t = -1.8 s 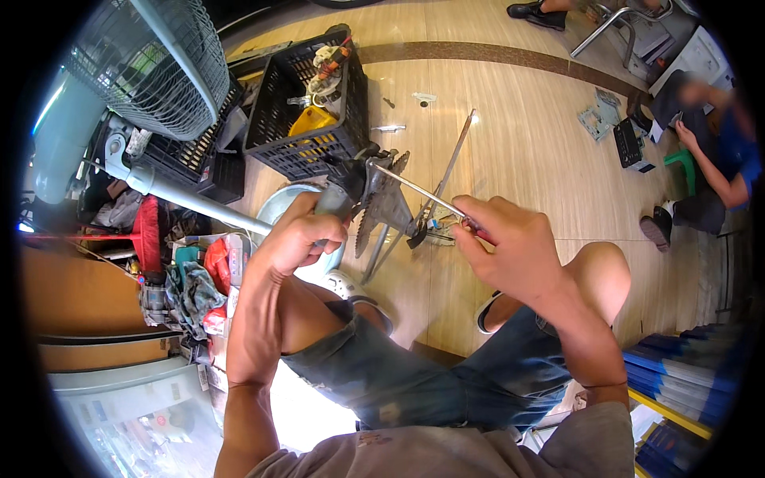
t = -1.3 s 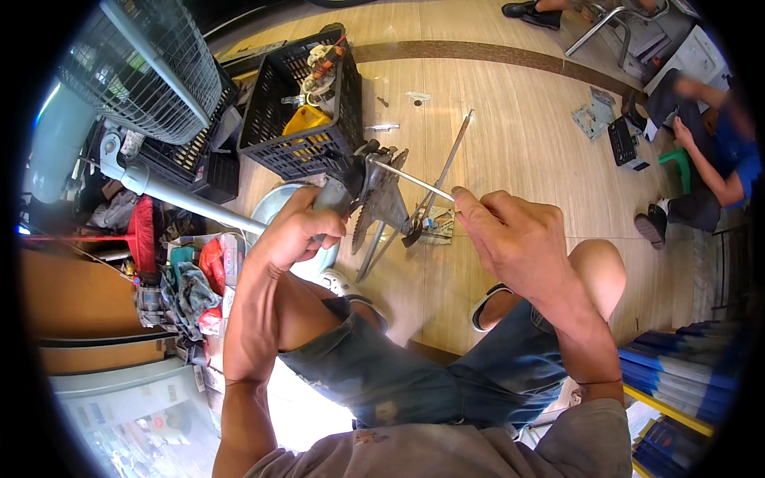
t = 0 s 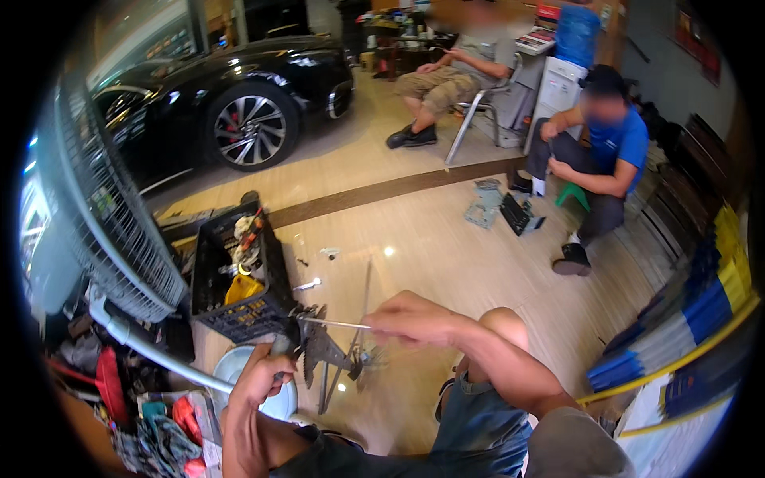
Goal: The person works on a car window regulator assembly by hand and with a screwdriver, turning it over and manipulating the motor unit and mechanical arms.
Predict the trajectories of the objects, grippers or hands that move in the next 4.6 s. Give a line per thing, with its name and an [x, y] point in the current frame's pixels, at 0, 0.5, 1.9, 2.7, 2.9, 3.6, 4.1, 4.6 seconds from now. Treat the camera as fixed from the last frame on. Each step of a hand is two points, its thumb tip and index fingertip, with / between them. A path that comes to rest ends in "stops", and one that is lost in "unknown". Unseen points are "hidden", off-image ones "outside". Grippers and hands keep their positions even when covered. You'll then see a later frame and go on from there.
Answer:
metal window regulator assembly with motor: [314, 342] [318, 343] [342, 318] [316, 333] [316, 334] [310, 335] [315, 332] [316, 333]
red-handled screwdriver: [356, 326] [360, 325] [391, 305] [350, 321] [352, 321] [348, 322] [350, 317] [356, 316]
left hand: [291, 366]/[291, 364] [299, 354]/[296, 356] [289, 355]/[285, 348] [284, 352]/[283, 349] [284, 352]/[284, 349] [277, 363]/[280, 351] [281, 359]/[277, 362] [281, 370]/[283, 363]
right hand: [374, 320]/[384, 335] [378, 320]/[383, 323] [378, 330]/[378, 318] [367, 335]/[369, 322] [365, 328]/[369, 322] [366, 322]/[372, 324] [368, 331]/[373, 315] [366, 328]/[380, 320]

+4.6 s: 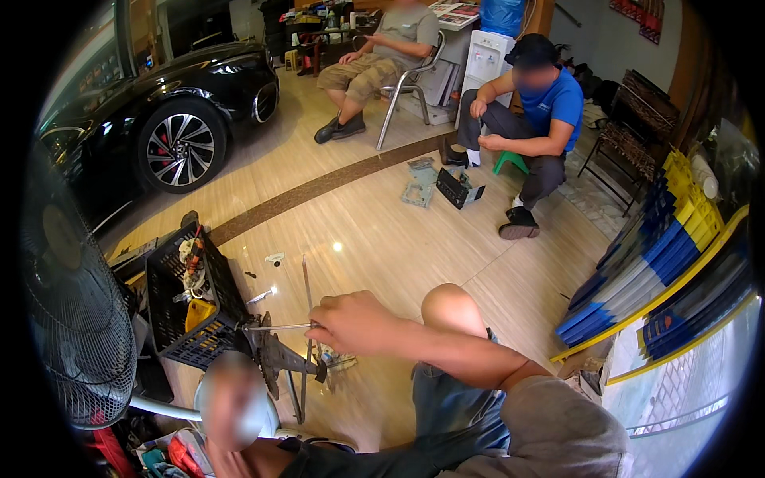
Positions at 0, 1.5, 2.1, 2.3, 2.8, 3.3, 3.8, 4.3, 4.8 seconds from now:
metal window regulator assembly with motor: [269, 350] [260, 355] [259, 354] [259, 355] [259, 353] [257, 353] [277, 345] [264, 345] [246, 366]
red-handled screwdriver: [299, 326] [303, 324] [309, 322] [310, 319] [312, 322] [307, 317] [317, 316] [291, 315] [281, 325]
left hand: [248, 396]/[248, 388] [256, 374]/[256, 379] [258, 377]/[259, 383] [260, 375]/[262, 380] [260, 375]/[262, 385] [257, 374]/[260, 382] [254, 376]/[255, 378] [230, 372]/[233, 372] [237, 368]/[238, 374]
right hand: [311, 336]/[323, 325] [322, 326]/[330, 315] [324, 316]/[327, 313] [330, 325]/[333, 325] [327, 326]/[330, 320] [326, 317]/[318, 304] [323, 312]/[311, 303] [311, 284]/[309, 296] [308, 287]/[311, 270]

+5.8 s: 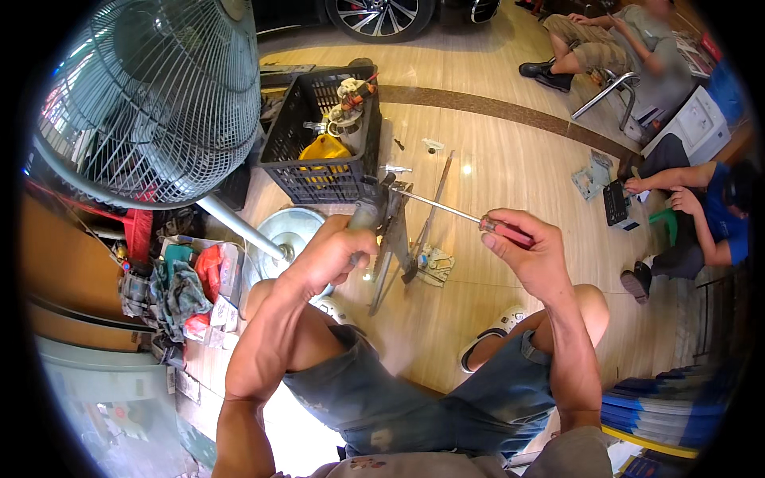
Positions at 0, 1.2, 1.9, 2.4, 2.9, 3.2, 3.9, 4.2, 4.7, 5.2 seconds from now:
metal window regulator assembly with motor: [391, 222] [396, 231] [409, 234] [406, 232] [410, 230] [414, 229] [408, 239] [409, 239] [408, 244] [411, 246]
red-handled screwdriver: [469, 217] [463, 228] [433, 210] [421, 204] [520, 245] [527, 249] [468, 278] [462, 283] [457, 289] [455, 294]
left hand: [373, 245]/[370, 246] [401, 254]/[390, 269] [402, 253]/[395, 262] [400, 255]/[395, 259] [400, 249]/[395, 247] [401, 247]/[396, 252] [392, 250]/[387, 252] [391, 252]/[385, 252] [392, 257]/[389, 258] [398, 259]/[392, 260]
right hand: [492, 226]/[486, 216] [478, 223]/[492, 223] [441, 212]/[444, 217] [428, 206]/[432, 213] [426, 208]/[434, 204] [432, 212]/[442, 211] [425, 204]/[423, 207] [420, 206]/[420, 205] [425, 202]/[420, 220] [427, 206]/[425, 217]

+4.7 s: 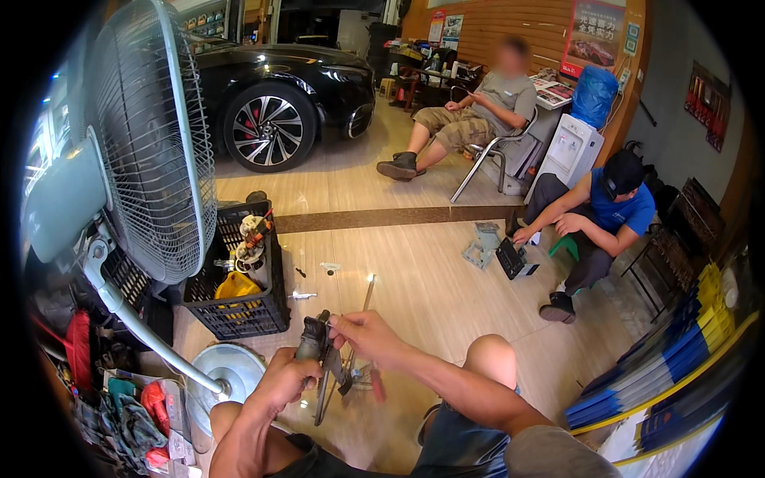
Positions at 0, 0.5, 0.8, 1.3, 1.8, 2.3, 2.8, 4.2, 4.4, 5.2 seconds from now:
metal window regulator assembly with motor: [327, 355] [330, 355] [327, 354] [320, 342] [331, 350] [321, 348] [328, 345] [311, 350] [302, 344] [297, 339]
red-handled screwdriver: [375, 376] [374, 380] [363, 385] [352, 405] [352, 405] [352, 405] [404, 423] [411, 313] [354, 347] [321, 365]
left hand: [317, 368]/[315, 370] [322, 368]/[318, 370] [319, 365]/[316, 367] [336, 357]/[331, 369] [338, 360]/[333, 371] [311, 355]/[307, 362] [306, 355]/[303, 362] [277, 360]/[282, 359] [264, 358]/[268, 358] [255, 353]/[262, 353]
right hand: [332, 318]/[332, 334] [333, 322]/[335, 331] [332, 319]/[331, 328] [348, 306]/[347, 323] [358, 312]/[362, 324] [381, 377]/[384, 377] [387, 411]/[389, 412] [402, 333]/[398, 330] [376, 365]/[368, 353] [357, 370]/[365, 371]

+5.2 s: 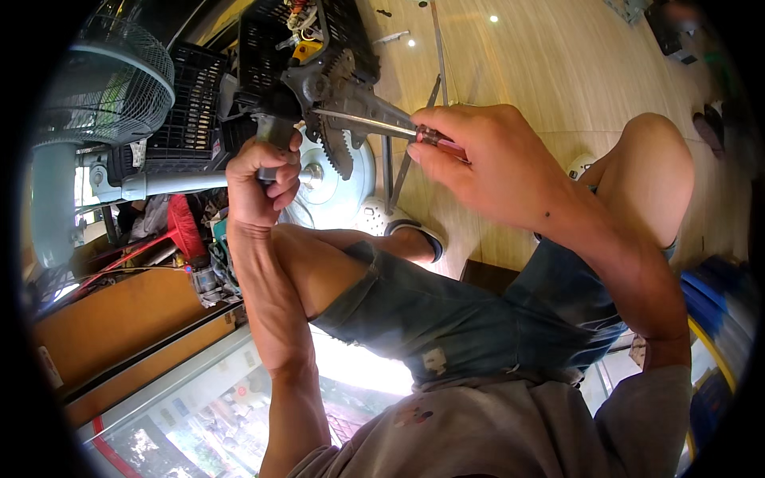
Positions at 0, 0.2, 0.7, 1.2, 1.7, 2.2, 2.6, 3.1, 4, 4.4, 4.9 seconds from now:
metal window regulator assembly with motor: [341, 105] [340, 106] [336, 109] [336, 108] [337, 108] [342, 113] [340, 111] [345, 109] [372, 96] [362, 105] [362, 116]
red-handled screwdriver: [400, 129] [397, 128] [393, 127] [396, 126] [397, 121] [420, 121] [416, 117] [418, 119] [452, 109] [415, 118] [408, 132]
right hand: [424, 148]/[444, 146] [419, 147]/[440, 142] [411, 147]/[428, 140] [414, 145]/[431, 138] [414, 139]/[427, 130] [420, 110]/[436, 150] [423, 139]/[439, 115] [438, 153]/[451, 134] [452, 111]/[452, 140] [436, 140]/[453, 124] [431, 151]/[452, 134]

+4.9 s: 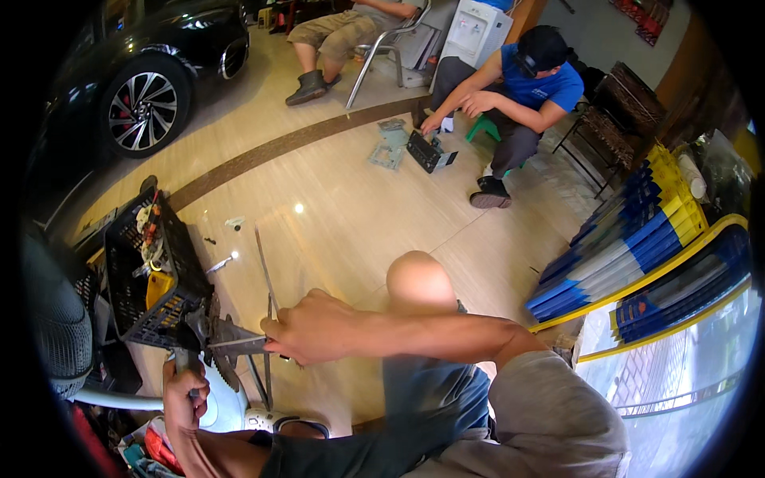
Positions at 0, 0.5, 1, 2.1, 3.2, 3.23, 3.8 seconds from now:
red-handled screwdriver: [256, 341] [260, 338] [260, 340] [269, 340] [275, 327] [277, 328] [250, 327]
left hand: [197, 373]/[194, 362] [199, 373]/[197, 363] [201, 373]/[202, 368] [208, 373]/[208, 367] [210, 372]/[211, 367] [210, 373]/[211, 368] [165, 358]/[172, 349]
right hand: [275, 349]/[284, 334] [278, 346]/[285, 342] [279, 345]/[291, 352] [288, 339]/[298, 350] [290, 310]/[288, 318] [290, 315]/[290, 323] [264, 316]/[273, 320]

